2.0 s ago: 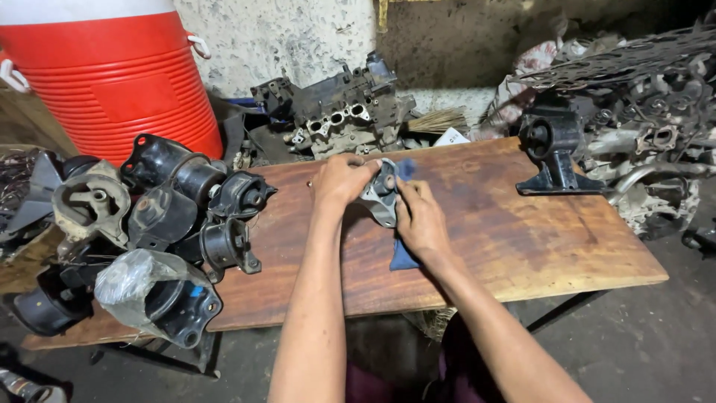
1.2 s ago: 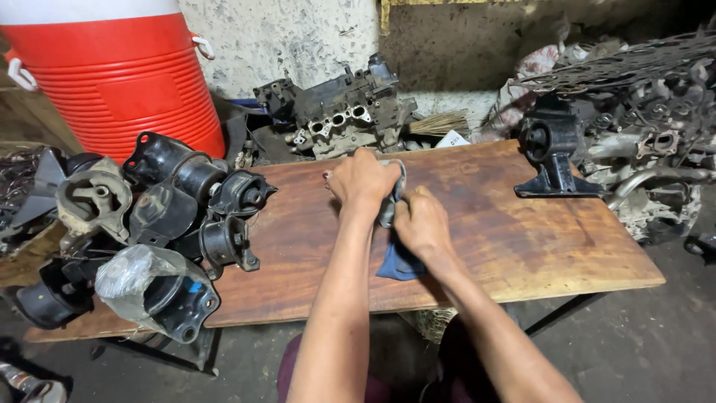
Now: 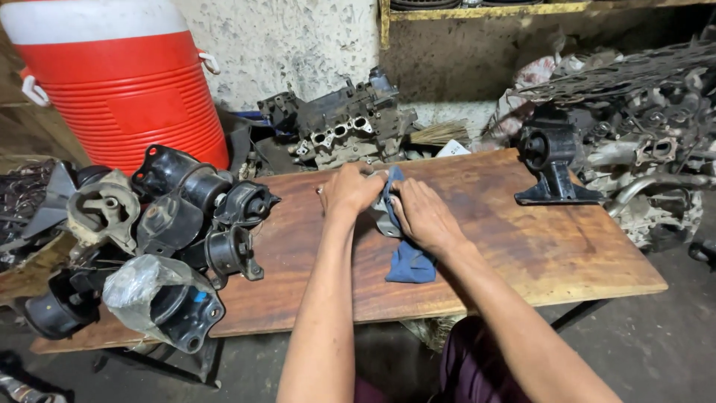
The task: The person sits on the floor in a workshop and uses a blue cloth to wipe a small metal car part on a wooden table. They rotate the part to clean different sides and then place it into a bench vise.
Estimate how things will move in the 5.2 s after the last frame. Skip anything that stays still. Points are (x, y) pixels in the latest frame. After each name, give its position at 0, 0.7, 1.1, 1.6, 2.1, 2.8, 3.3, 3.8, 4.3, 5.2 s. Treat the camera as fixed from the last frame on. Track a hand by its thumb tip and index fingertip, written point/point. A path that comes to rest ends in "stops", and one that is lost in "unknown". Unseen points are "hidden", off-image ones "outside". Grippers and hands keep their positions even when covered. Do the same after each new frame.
left hand: (382, 179)/(376, 171) (398, 161)/(388, 171) (399, 172)/(385, 168) (393, 173)/(383, 167) (385, 172)/(376, 169) (379, 172)/(371, 169) (373, 176)/(367, 171) (363, 182)/(360, 173) (375, 171)/(376, 171) (393, 155)/(383, 173)
right hand: (393, 201)/(392, 190) (411, 178)/(414, 184) (414, 178)/(420, 184) (402, 191)/(407, 179) (396, 202)/(396, 180) (386, 183)/(397, 187) (411, 214)/(417, 213) (407, 177)/(409, 168) (395, 207)/(389, 189) (410, 199)/(418, 189)

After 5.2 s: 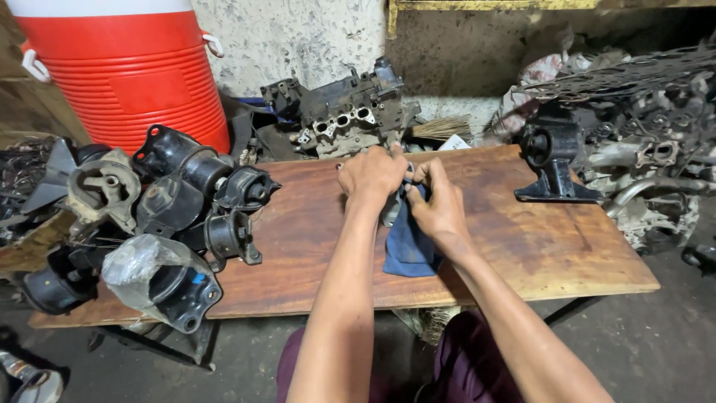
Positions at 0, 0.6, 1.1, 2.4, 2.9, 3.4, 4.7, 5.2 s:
blue cloth: (408, 241) (401, 238) (390, 238) (418, 236) (405, 244) (393, 241) (402, 234) (397, 238)
silver engine mount: (395, 193) (393, 188) (397, 179) (388, 192) (380, 184) (363, 196) (380, 208) (379, 208)
left hand: (396, 145)/(384, 163) (394, 153)/(379, 164) (388, 153)/(381, 164) (387, 142)/(364, 154) (384, 168)/(371, 174) (373, 158)/(348, 161) (375, 162)/(364, 175) (373, 162)/(364, 177)
right hand: (411, 190)/(419, 180) (413, 192)/(419, 183) (397, 191)/(406, 178) (449, 211)/(466, 194) (422, 208)/(420, 206) (391, 215)/(390, 195) (400, 202)/(403, 192) (397, 210)/(396, 199)

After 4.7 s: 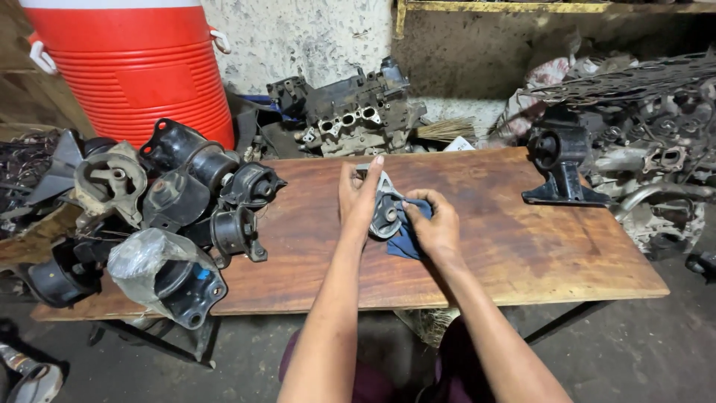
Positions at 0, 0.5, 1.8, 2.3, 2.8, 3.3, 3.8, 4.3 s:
blue cloth: (407, 235) (402, 239) (402, 252) (404, 265) (396, 265) (416, 255) (407, 251) (406, 260)
right hand: (406, 203)/(409, 193) (402, 211)/(401, 200) (400, 223)/(395, 202) (403, 236)/(397, 209) (400, 246)/(401, 224) (430, 226)/(429, 216) (410, 245)/(398, 221) (403, 252)/(391, 238)

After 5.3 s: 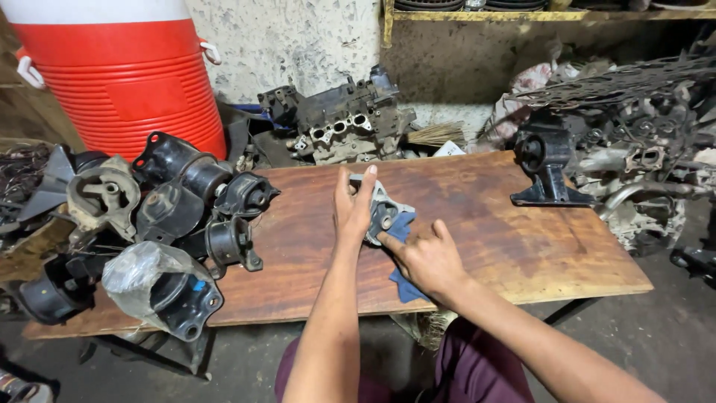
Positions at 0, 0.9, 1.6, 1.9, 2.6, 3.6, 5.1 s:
blue cloth: (403, 260) (409, 255) (437, 270) (478, 250) (522, 227) (493, 241) (508, 232)
silver engine mount: (384, 215) (380, 215) (429, 186) (495, 164) (536, 151) (528, 151) (525, 159)
left hand: (374, 170)/(364, 184) (368, 170)/(362, 184) (374, 155)/(395, 160) (437, 139)/(427, 155) (503, 185)/(496, 177) (510, 179)/(494, 176) (509, 187)/(499, 182)
right hand: (398, 251)/(381, 235) (415, 231)/(403, 211) (442, 204)/(437, 210) (481, 182)/(479, 196) (527, 133)/(539, 135) (515, 203)/(518, 195) (544, 205)/(558, 202)

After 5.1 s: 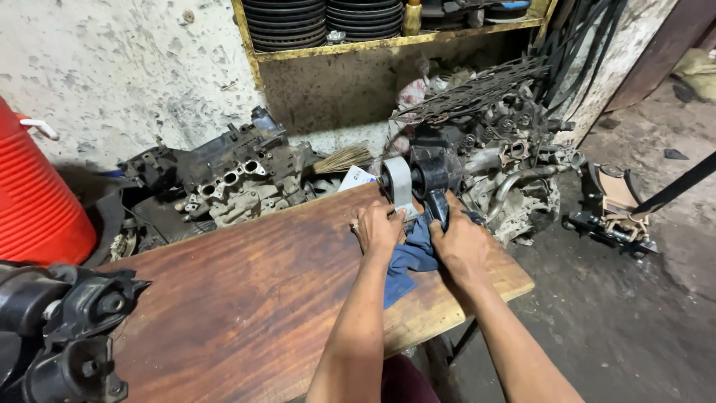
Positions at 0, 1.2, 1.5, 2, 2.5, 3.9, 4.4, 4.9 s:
blue cloth: (408, 257) (324, 224) (301, 265) (290, 279) (311, 278) (342, 276) (328, 285) (300, 293)
silver engine mount: (397, 188) (367, 214) stops
small dark engine mount: (98, 302) (98, 302) (167, 257) (144, 270) (232, 263) (258, 282) (268, 284) (274, 282)
left hand: (401, 210)/(393, 205) (266, 236)/(259, 231) (186, 262)/(139, 246) (159, 287)/(117, 273) (243, 280)/(210, 270) (272, 284)/(245, 284) (236, 258)/(236, 256) (234, 251)/(243, 255)
right hand: (431, 225)/(445, 216) (363, 194)/(345, 163) (334, 241)/(322, 212) (329, 275)/(324, 245) (359, 243)/(351, 221) (343, 261)/(338, 242) (318, 258)/(333, 256) (279, 316)/(268, 306)

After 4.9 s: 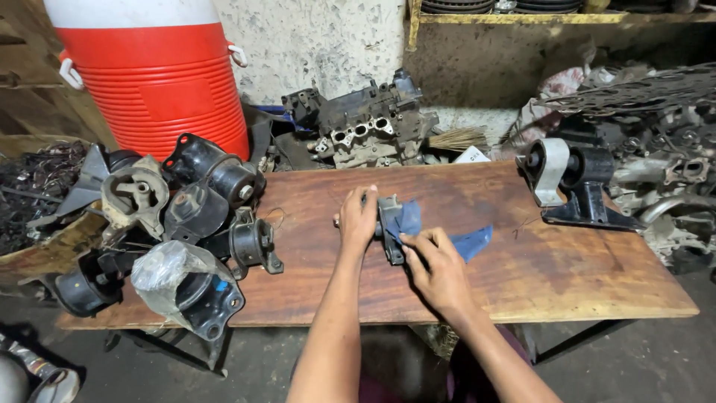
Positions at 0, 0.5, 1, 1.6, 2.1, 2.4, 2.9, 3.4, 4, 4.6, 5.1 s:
blue cloth: (431, 235) (434, 238) (434, 237) (445, 246) (428, 251) (424, 224) (428, 235) (423, 231) (433, 244) (430, 233) (429, 245)
right hand: (407, 249)/(400, 238) (402, 228)/(402, 221) (397, 211)/(396, 202) (414, 259)/(404, 240) (436, 238)/(433, 227) (379, 244)/(390, 213) (378, 267)/(391, 232) (379, 261)/(389, 220) (383, 281)/(395, 246) (375, 242)/(387, 210) (388, 269)/(391, 237)

